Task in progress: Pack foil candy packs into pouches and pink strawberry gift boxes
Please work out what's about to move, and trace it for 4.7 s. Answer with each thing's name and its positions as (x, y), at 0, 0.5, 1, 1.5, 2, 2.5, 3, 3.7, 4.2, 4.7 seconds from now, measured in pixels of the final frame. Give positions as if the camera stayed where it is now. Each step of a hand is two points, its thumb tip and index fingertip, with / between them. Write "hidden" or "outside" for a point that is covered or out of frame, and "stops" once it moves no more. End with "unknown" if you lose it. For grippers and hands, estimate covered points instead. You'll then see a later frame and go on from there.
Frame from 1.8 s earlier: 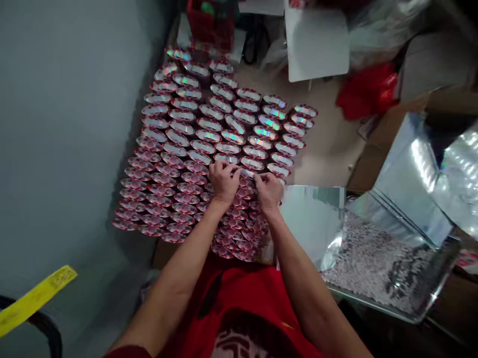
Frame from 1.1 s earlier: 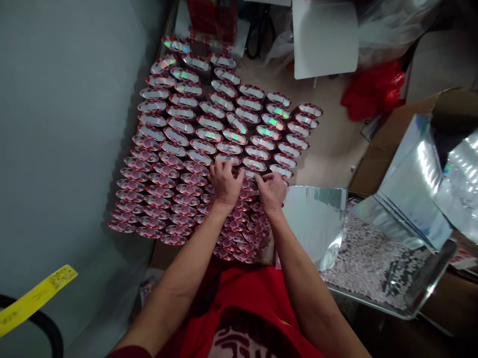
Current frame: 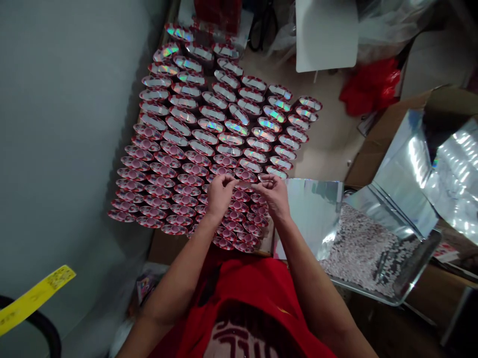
holographic sticker sheet: (312, 218) (312, 218) (312, 218) (304, 225) (309, 234) (310, 234) (313, 231) (312, 225) stops
holographic sticker strip: (245, 184) (247, 176) (247, 174) hidden hidden hidden hidden hidden hidden hidden
holographic sticker strip: hidden hidden hidden hidden hidden hidden (330, 220) (281, 199) (228, 171) (226, 161)
left hand: (239, 180)/(236, 184) (237, 171)/(236, 172) (241, 165)/(233, 164) (294, 188)/(302, 184) (301, 194)/(300, 197) (299, 195)/(298, 199) (306, 189)/(304, 189) (279, 199)/(266, 197) (218, 166)/(216, 170) (217, 158)/(215, 161)
right hand: (252, 181)/(262, 178) (253, 177)/(263, 174) (270, 184)/(272, 184) (307, 188)/(302, 187) (314, 199)/(308, 186) (309, 213)/(304, 200) (333, 222)/(328, 224) (292, 207)/(288, 207) (239, 171)/(238, 173) (236, 161)/(238, 163)

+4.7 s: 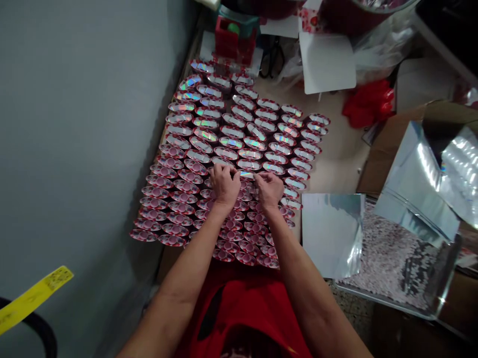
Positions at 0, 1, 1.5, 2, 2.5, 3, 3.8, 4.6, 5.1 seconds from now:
holographic sticker strip: hidden hidden hidden hidden hidden hidden hidden (341, 239) (313, 241)
left hand: (238, 172)/(236, 174) (241, 183)/(241, 189) (240, 188)/(238, 192) (234, 181)/(232, 182) (231, 180)/(221, 173) (328, 196)/(332, 189) (317, 195)/(315, 197) (321, 224)/(314, 230) (306, 228)/(293, 226)
right hand: (256, 173)/(256, 175) (252, 169)/(267, 173) (251, 184)/(262, 181) (252, 185)/(261, 181) (249, 182)/(263, 177) (340, 225)/(336, 225) (330, 212)/(324, 200) (350, 242)/(342, 243) (324, 244)/(319, 243)

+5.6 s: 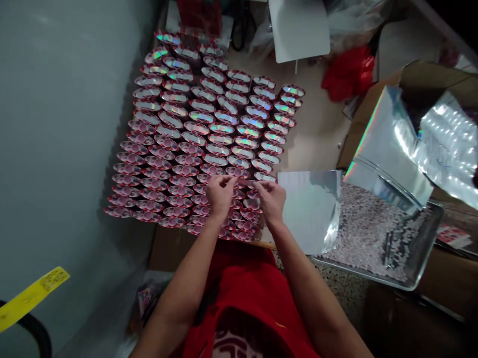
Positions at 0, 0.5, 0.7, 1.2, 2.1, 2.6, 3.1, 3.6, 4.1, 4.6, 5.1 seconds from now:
holographic sticker strip: (246, 182) (238, 172) (237, 173) (238, 172) (240, 169) (240, 169) (240, 169) hidden hidden hidden hidden
holographic sticker strip: hidden hidden hidden hidden hidden hidden hidden hidden hidden (330, 206) (273, 212)
holographic sticker strip: hidden hidden hidden hidden hidden hidden hidden hidden hidden (332, 223) (283, 229)
left hand: (235, 178)/(234, 180) (228, 170)/(227, 171) (228, 170)/(227, 171) (229, 170)/(223, 169) (252, 185)/(250, 187) (252, 185)/(250, 187) (255, 181)/(252, 180) (305, 172)/(307, 172) (302, 174)/(302, 174) (307, 183)/(306, 197) (267, 208)/(264, 209)
right hand: (255, 181)/(254, 186) (247, 172)/(247, 175) (247, 171)/(247, 175) (250, 169)/(262, 170) (272, 187)/(281, 184) (272, 187)/(279, 180) (271, 183)/(280, 181) (323, 185)/(317, 174) (314, 194)/(309, 185) (339, 207)/(332, 213) (284, 211)/(282, 215)

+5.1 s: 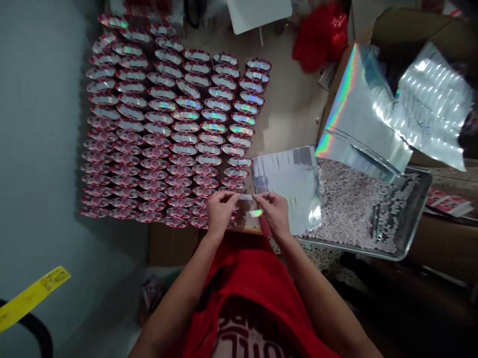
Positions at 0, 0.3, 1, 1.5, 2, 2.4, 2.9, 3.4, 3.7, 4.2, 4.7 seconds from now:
holographic sticker strip: (245, 197) (235, 183) (234, 183) (234, 183) (233, 183) (232, 183) (229, 191) hidden hidden hidden hidden
holographic sticker strip: (255, 213) hidden hidden hidden hidden hidden (229, 199) (230, 192) (230, 195) (230, 192) hidden
left hand: (239, 193)/(237, 194) (227, 181)/(226, 180) (227, 180)/(226, 181) (225, 180)/(225, 182) (226, 181)/(224, 182) (226, 184)/(223, 183) (226, 198)/(224, 203) (223, 190)/(221, 192) (222, 191)/(221, 194) (219, 187)/(210, 183) (288, 155)/(289, 154)
right hand: (255, 194)/(256, 199) (243, 182)/(244, 186) (240, 181)/(242, 186) (240, 182)/(242, 185) (239, 181)/(243, 186) (240, 180)/(255, 183) (231, 194)/(244, 189) (236, 191)/(246, 188) (235, 192)/(245, 189) (238, 192)/(251, 187) (302, 159)/(295, 150)

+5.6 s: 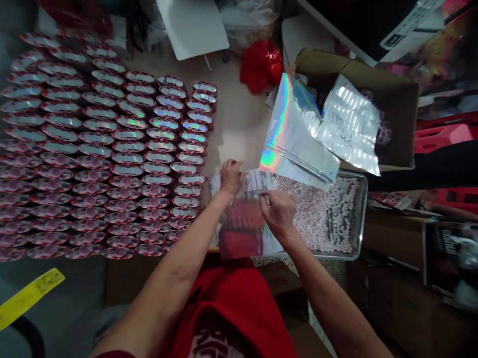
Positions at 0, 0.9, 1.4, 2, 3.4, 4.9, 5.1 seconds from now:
holographic sticker strip: (262, 196) (177, 263) (181, 236) (180, 235) hidden hidden hidden
holographic sticker strip: hidden (187, 278) hidden hidden (178, 234) hidden hidden
left hand: (243, 171)/(244, 166) (166, 262)/(167, 264) (171, 235)/(169, 236) (171, 235)/(169, 236) (169, 229)/(166, 233) (256, 175)/(256, 173) unknown
right hand: (262, 195)/(260, 197) (187, 260)/(190, 262) (189, 235)/(192, 236) (187, 234)/(190, 237) (180, 236)/(197, 225) (265, 181)/(262, 176) (266, 179)/(263, 176)

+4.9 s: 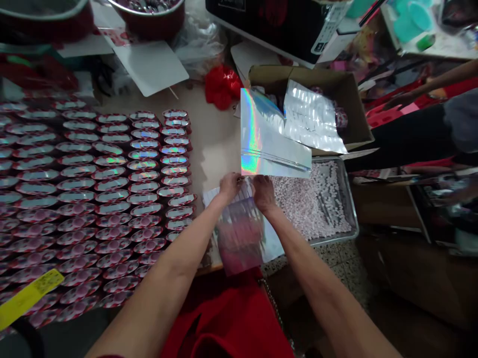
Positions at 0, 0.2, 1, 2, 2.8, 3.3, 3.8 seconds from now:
holographic sticker strip: hidden hidden (251, 220) (170, 291) (181, 277) stops
right hand: (252, 185)/(249, 181) (253, 183)/(250, 180) (257, 217)/(261, 223) (173, 288)/(181, 286) (183, 274)/(191, 273) (185, 271)/(195, 273) (204, 262)/(211, 261)

